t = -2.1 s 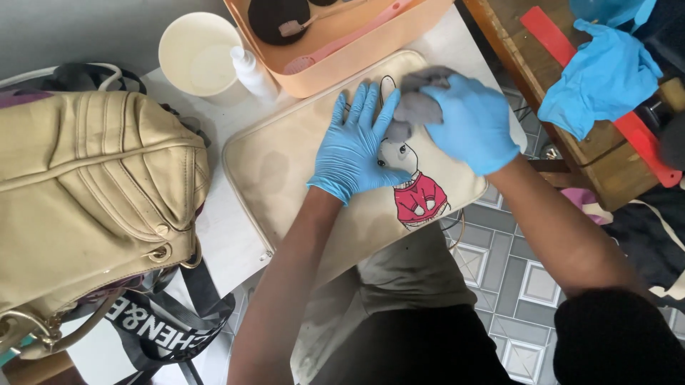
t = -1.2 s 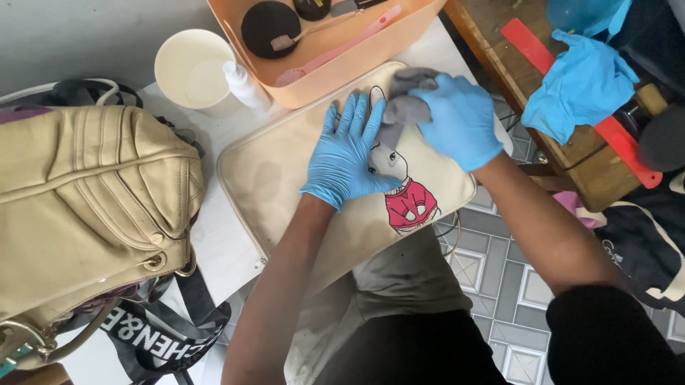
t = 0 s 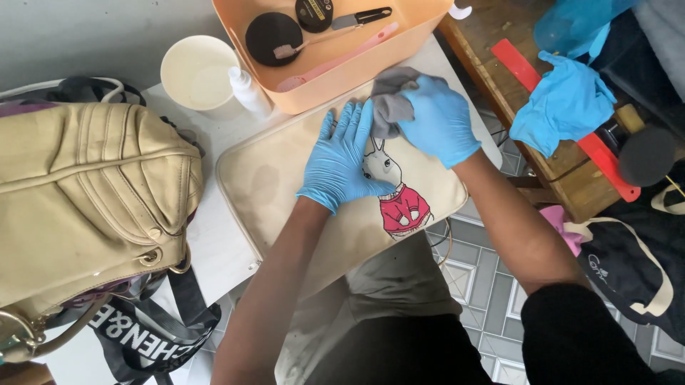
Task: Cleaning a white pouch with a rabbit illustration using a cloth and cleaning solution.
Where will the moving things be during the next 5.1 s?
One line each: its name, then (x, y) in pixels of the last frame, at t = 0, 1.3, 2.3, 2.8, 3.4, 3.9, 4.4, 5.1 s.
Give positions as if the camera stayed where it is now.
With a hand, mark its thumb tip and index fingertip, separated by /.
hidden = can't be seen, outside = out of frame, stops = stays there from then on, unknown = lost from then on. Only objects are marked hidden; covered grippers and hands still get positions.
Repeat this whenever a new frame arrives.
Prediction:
gray cleaning cloth: (393, 99) (413, 154) (404, 219) (479, 160) (388, 126) (298, 191) (288, 199) (277, 224)
left hand: (394, 192)/(370, 105) (394, 196)/(381, 107) (386, 159)/(382, 114) (330, 174)/(330, 151) (281, 229)/(232, 183) (284, 244)/(235, 184) (288, 236)/(233, 180) (265, 228)/(239, 183)
right hand: (402, 107)/(405, 105) (422, 174)/(423, 159) (423, 229)/(416, 206) (486, 173)/(506, 157) (362, 174)/(367, 126) (315, 227)/(291, 219) (298, 235)/(299, 229) (310, 256)/(277, 256)

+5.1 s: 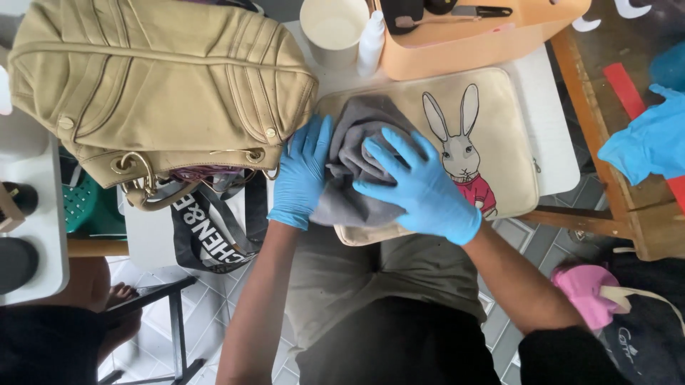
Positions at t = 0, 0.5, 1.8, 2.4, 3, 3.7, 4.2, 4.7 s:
gray cleaning cloth: (362, 160) (373, 173) (478, 138) (444, 168) (421, 156) (425, 155) (369, 160) (367, 171)
left hand: (329, 177)/(327, 124) (340, 184)/(342, 165) (277, 262)/(317, 223) (320, 170)/(315, 177) (324, 226)/(303, 201) (316, 224)/(290, 196) (311, 226)/(304, 206) (334, 230)/(317, 234)
right hand: (379, 200)/(354, 187) (447, 255)/(453, 225) (662, 198)/(647, 180) (558, 146)/(563, 156) (518, 183)/(567, 143) (542, 166)/(573, 128) (349, 240)/(337, 197) (340, 161)/(330, 147)

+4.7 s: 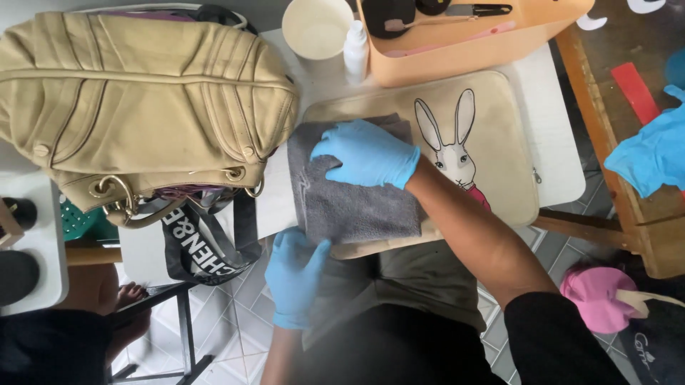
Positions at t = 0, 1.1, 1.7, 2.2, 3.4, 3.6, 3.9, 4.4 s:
gray cleaning cloth: (355, 182) (349, 178) (376, 201) (364, 180) (376, 131) (372, 144) (384, 142) (397, 128)
left hand: (323, 243)/(306, 246) (305, 238)/(283, 210) (336, 247)/(344, 226) (316, 185)/(309, 199) (342, 214)/(309, 140) stops
right hand: (326, 173)/(316, 158) (412, 229)/(400, 221) (439, 233)/(430, 227) (408, 149)/(422, 110) (362, 145)/(342, 122) (357, 155)/(332, 132) (360, 156)/(338, 139) (379, 140)/(354, 119)

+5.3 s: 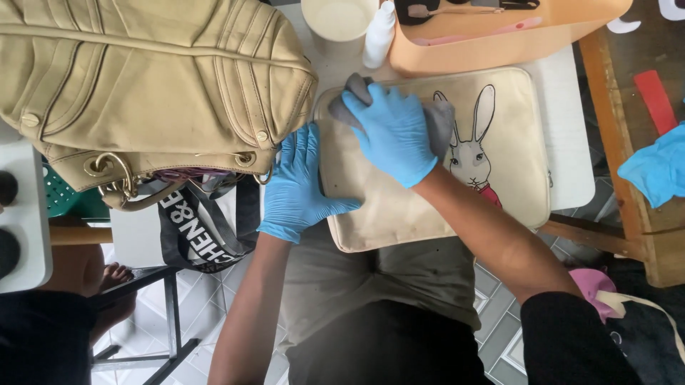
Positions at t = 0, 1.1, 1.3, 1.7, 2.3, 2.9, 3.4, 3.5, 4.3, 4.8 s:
gray cleaning cloth: (385, 112) (379, 150) (380, 161) (385, 213) (510, 244) (522, 255) (408, 225) (461, 225) (439, 225) (537, 221)
left hand: (355, 212)/(314, 128) (327, 171)/(318, 134) (327, 176)/(317, 135) (329, 175)/(318, 133) (343, 195)/(339, 159) (374, 219)/(372, 212) (367, 209)/(364, 202) (370, 207)/(365, 204) (368, 209)/(371, 198) (379, 273)/(375, 187)
right hand: (359, 127)/(346, 98) (342, 165)/(337, 152) (339, 178)/(335, 162) (350, 228)/(342, 208) (485, 251)/(478, 224) (500, 257)/(557, 238) (420, 238)/(411, 212) (471, 236)/(466, 209) (450, 242)/(441, 213) (523, 226)/(547, 199)

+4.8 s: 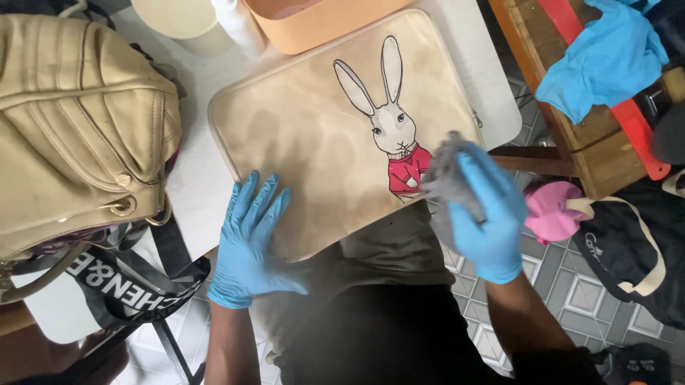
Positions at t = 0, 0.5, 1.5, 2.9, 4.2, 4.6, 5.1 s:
gray cleaning cloth: (452, 182) (383, 168) (432, 56) (325, 100) (307, 151) (300, 118) (301, 101)
left hand: (315, 279)/(286, 190) (305, 226)/(254, 161) (306, 218)/(248, 164) (305, 222)/(254, 161) (307, 214)/(226, 160) (305, 217)/(226, 158) (305, 215)/(220, 158)
right hand: (442, 189)/(454, 158) (362, 143)/(343, 117) (419, 52)/(401, 14) (290, 116)/(260, 92) (275, 182)/(253, 173) (271, 140)/(245, 119) (274, 127)/(247, 105)

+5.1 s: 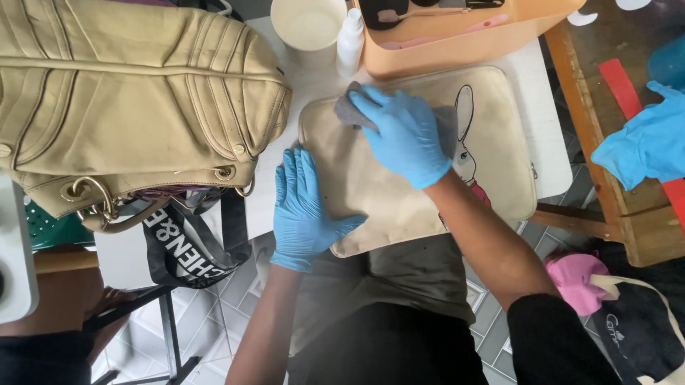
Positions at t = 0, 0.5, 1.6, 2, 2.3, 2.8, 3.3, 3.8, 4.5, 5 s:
gray cleaning cloth: (391, 120) (400, 138) (420, 189) (440, 169) (446, 159) stops
left hand: (362, 221)/(303, 154) (362, 222)/(302, 152) (367, 221)/(300, 153) (353, 206)/(280, 149) (334, 179)/(272, 143) (345, 137)/(337, 143) (330, 123)/(322, 136) (365, 157)/(348, 139) (354, 154)/(345, 163) (374, 158)/(360, 158)
right hand: (362, 136)/(344, 113) (372, 144)/(351, 119) (393, 174)/(379, 160) (429, 148)/(422, 128) (438, 143)/(433, 122) (443, 141)/(436, 122) stops

